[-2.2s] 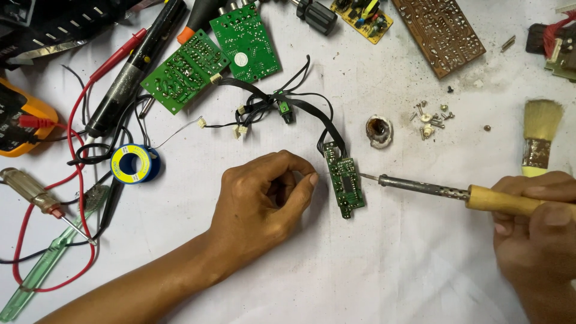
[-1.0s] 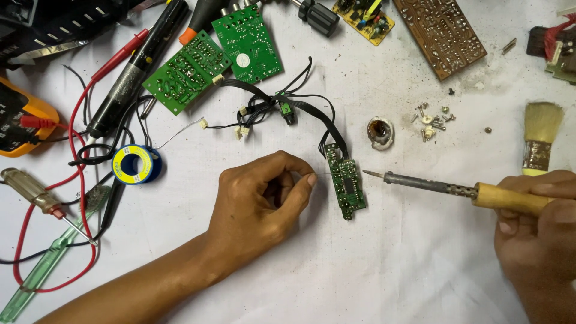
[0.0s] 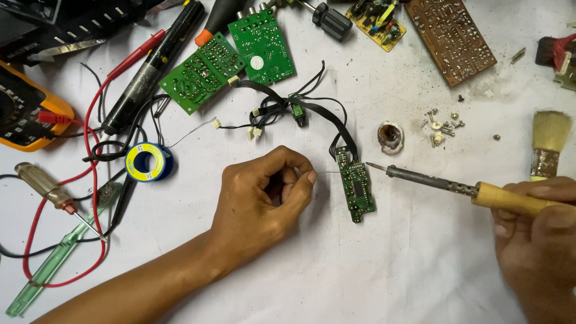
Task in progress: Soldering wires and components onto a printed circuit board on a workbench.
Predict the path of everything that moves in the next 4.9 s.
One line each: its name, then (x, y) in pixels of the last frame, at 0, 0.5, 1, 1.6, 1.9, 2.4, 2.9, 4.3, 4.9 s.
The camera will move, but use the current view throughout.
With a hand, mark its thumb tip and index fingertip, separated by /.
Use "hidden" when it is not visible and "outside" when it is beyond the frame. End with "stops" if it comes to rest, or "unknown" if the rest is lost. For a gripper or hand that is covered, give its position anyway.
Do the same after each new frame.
soldering iron with wooden handle: (481, 194) (487, 189) (482, 190) (487, 188) (495, 191) (494, 197) (493, 205) (496, 192) (477, 192)
short piece of solder wire: (330, 172) (339, 161) (339, 161) (336, 161) (333, 162) (332, 169) (331, 188) (331, 179) (330, 168)
left hand: (310, 177)/(308, 187) (313, 168)/(316, 173) (311, 169)/(315, 171) (310, 169)/(319, 165) (310, 171)/(309, 175) (308, 178)/(308, 186) (304, 189)/(305, 198) (299, 187)/(301, 190) (304, 175)/(302, 182)
right hand: (527, 198)/(514, 221) (523, 199)/(521, 210) (526, 195)/(506, 218) (542, 197)/(537, 200) (535, 217)/(547, 215) (536, 221)/(546, 221) (538, 221)/(544, 227) (536, 212)/(547, 214) (547, 193)/(520, 208)

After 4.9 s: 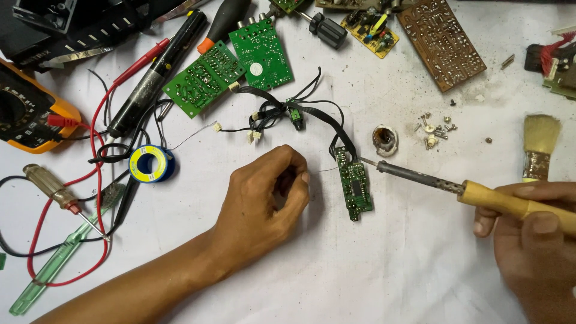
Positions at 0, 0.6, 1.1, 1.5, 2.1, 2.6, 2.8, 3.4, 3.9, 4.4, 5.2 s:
soldering iron with wooden handle: (472, 193) (457, 205) (453, 203) (453, 203) (452, 202) (453, 203) (453, 203) (453, 202) (459, 200) (453, 202) (459, 200)
right hand: (538, 194)/(513, 209) (513, 220)/(508, 205) (508, 222)/(505, 205) (508, 225)/(506, 204) (507, 222)/(506, 205) (509, 223)/(508, 207) (509, 223)/(507, 204) (509, 221)/(507, 204) (519, 221)/(514, 204) (508, 224)/(505, 204) (512, 213)/(497, 230)

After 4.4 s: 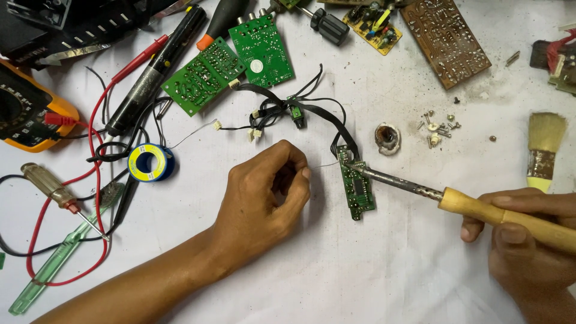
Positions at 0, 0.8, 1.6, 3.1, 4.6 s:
soldering iron with wooden handle: (455, 202) (461, 200) (489, 186) hidden outside
short piece of solder wire: (328, 165) (326, 164) (321, 157) (350, 172) (362, 60)
left hand: (302, 173)/(301, 181) (302, 174)/(299, 180) (298, 167)/(294, 176) (327, 171)/(328, 164) (344, 54)/(349, 50)
right hand: (511, 224)/(508, 204) (515, 213)/(499, 230) (559, 196)/(524, 215) unknown

